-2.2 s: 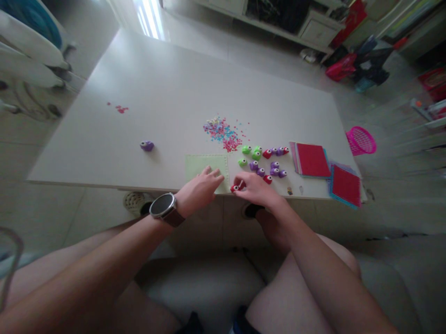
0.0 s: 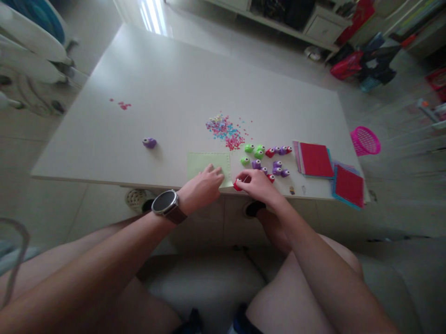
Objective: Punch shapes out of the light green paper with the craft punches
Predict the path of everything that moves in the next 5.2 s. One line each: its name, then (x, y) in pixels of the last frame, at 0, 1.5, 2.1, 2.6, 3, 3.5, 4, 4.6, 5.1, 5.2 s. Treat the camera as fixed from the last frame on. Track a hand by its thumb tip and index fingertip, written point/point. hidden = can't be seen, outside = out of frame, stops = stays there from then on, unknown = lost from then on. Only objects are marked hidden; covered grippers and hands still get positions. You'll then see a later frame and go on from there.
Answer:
red craft punch: (238, 186) (237, 185) (233, 185) (233, 184) (232, 182) (233, 181) (238, 176) (246, 174) stops
left hand: (217, 188)/(220, 188) (216, 189)/(221, 186) (215, 192)/(224, 185) (210, 194)/(227, 187) (209, 196)/(233, 177) (213, 194)/(233, 183) (211, 193)/(226, 173) (211, 181)/(218, 176) stops
right hand: (236, 184)/(235, 184) (238, 187)/(235, 187) (232, 185)/(233, 183) (231, 183)/(233, 183) (230, 182)/(232, 182) (231, 183)/(232, 179) (236, 176)/(239, 175) (245, 175)/(243, 172) (243, 178)/(235, 166) (243, 177)/(236, 166)

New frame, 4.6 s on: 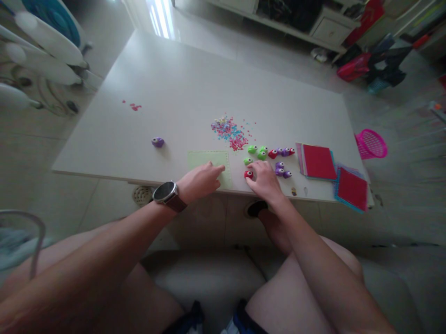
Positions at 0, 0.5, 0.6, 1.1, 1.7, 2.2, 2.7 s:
green craft punch: (252, 149) (252, 149) (252, 149) hidden hidden (241, 147) (230, 150)
left hand: (215, 180)/(221, 176) (215, 182)/(220, 178) (215, 182)/(220, 178) (214, 182)/(217, 179) (213, 183)/(217, 181) (212, 185)/(216, 185) (216, 187)/(218, 185)
right hand: (248, 176)/(246, 172) (246, 178)/(238, 166) (245, 177)/(239, 167) (240, 165)/(234, 153) (252, 161)/(243, 160) (245, 149)/(238, 148) (232, 150)/(229, 148)

